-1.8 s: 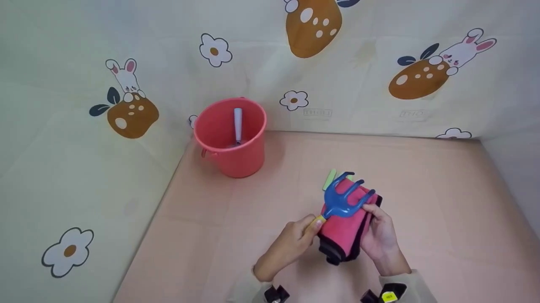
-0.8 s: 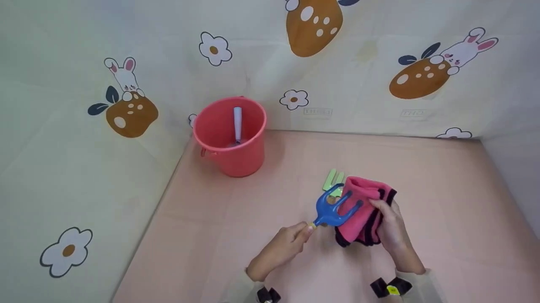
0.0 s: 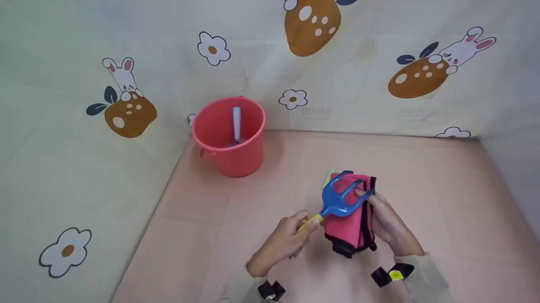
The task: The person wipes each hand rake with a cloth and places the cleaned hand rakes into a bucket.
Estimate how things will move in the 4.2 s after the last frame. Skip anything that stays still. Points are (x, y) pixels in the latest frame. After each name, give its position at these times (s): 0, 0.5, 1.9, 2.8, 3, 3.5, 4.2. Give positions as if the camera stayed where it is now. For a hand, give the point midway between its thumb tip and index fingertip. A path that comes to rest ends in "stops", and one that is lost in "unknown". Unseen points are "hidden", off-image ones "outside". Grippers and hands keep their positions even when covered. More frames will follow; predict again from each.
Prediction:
blue hand rake with yellow handle: (330, 207) (335, 209) (328, 218) (324, 200) (319, 211) (325, 219) (331, 220)
pink cloth with black trim: (349, 218) (340, 219) (368, 202) (340, 210) (334, 209) (337, 204) (342, 201)
right hand: (352, 191) (349, 192) (370, 187) (334, 213) (326, 214) (328, 207) (340, 203)

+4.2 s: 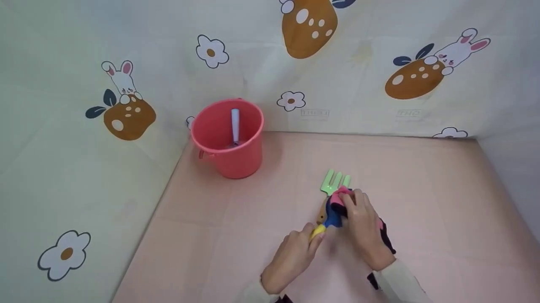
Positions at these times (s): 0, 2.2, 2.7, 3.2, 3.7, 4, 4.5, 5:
blue hand rake with yellow handle: (330, 221) (227, 146) (222, 139) (231, 136) stops
pink cloth with black trim: (341, 202) (394, 235) (389, 235) (381, 233) (373, 233) (368, 234) (371, 233) (385, 235)
left hand: (319, 236) (209, 140) (206, 136) (239, 157) (287, 188) (310, 206) (325, 210) (319, 209)
right hand: (339, 204) (404, 216) (398, 218) (389, 220) (379, 223) (375, 224) (381, 225) (395, 228)

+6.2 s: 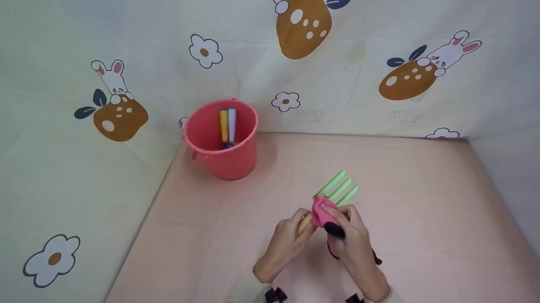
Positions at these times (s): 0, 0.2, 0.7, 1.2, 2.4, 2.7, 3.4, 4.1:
green hand rake with wooden handle: (323, 196) (318, 194) (313, 203) (315, 205) (316, 192) (320, 189) (314, 204) (316, 206)
pink cloth with black trim: (328, 219) (326, 216) (328, 214) (344, 206) (326, 219) (328, 216) (331, 210) (339, 209)
left hand: (313, 223) (310, 221) (307, 220) (307, 220) (303, 215) (307, 215) (308, 218) (307, 220)
right hand: (322, 218) (319, 216) (324, 214) (338, 205) (314, 213) (316, 209) (322, 203) (331, 198)

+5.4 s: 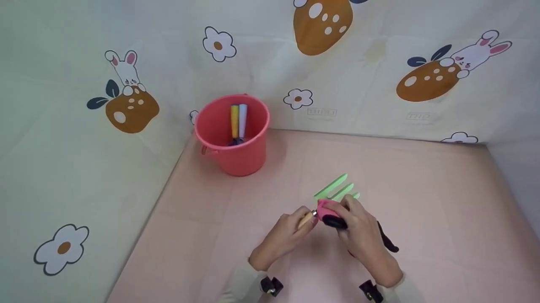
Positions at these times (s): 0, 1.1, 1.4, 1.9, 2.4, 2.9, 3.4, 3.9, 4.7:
green hand rake with wooden handle: (319, 209) (327, 221) (327, 223) (320, 216) (326, 199) (324, 223) (324, 223) (324, 223) (322, 202)
pink cloth with black trim: (332, 217) (348, 217) (361, 213) (363, 213) (333, 224) (334, 220) (336, 220) (353, 210) (331, 232)
left hand: (313, 224) (315, 234) (316, 236) (311, 230) (317, 226) (319, 234) (316, 235) (313, 237) (309, 228)
right hand: (325, 213) (342, 201) (358, 196) (359, 195) (326, 216) (326, 209) (329, 206) (351, 191) (321, 219)

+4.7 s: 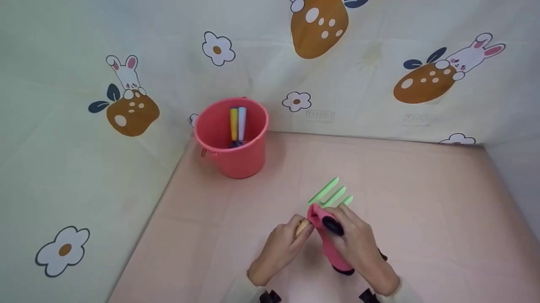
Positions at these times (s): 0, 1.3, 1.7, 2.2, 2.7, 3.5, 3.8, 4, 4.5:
green hand rake with wooden handle: (321, 203) (319, 221) (319, 219) (318, 215) stops
pink cloth with black trim: (329, 233) (354, 215) (366, 212) (337, 222) (327, 229) (357, 217) (375, 211) (367, 213) (334, 228)
right hand: (319, 220) (354, 197) (367, 195) (333, 207) (320, 217) (351, 203) (372, 195) (365, 197) (326, 213)

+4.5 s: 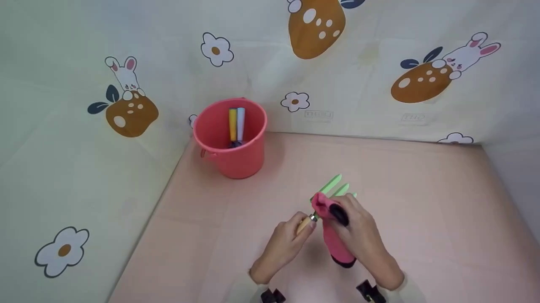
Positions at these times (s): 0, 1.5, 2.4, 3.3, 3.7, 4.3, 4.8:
green hand rake with wooden handle: (316, 214) (320, 226) (296, 206) (223, 138) (225, 139) (224, 145) (224, 138)
pink cloth with black trim: (333, 226) (349, 211) (371, 224) (389, 244) (388, 245) (387, 247) (384, 246)
left hand: (311, 227) (311, 240) (287, 220) (214, 149) (212, 142) (219, 139) (214, 132)
right hand: (325, 211) (344, 193) (370, 203) (390, 222) (388, 222) (386, 225) (382, 224)

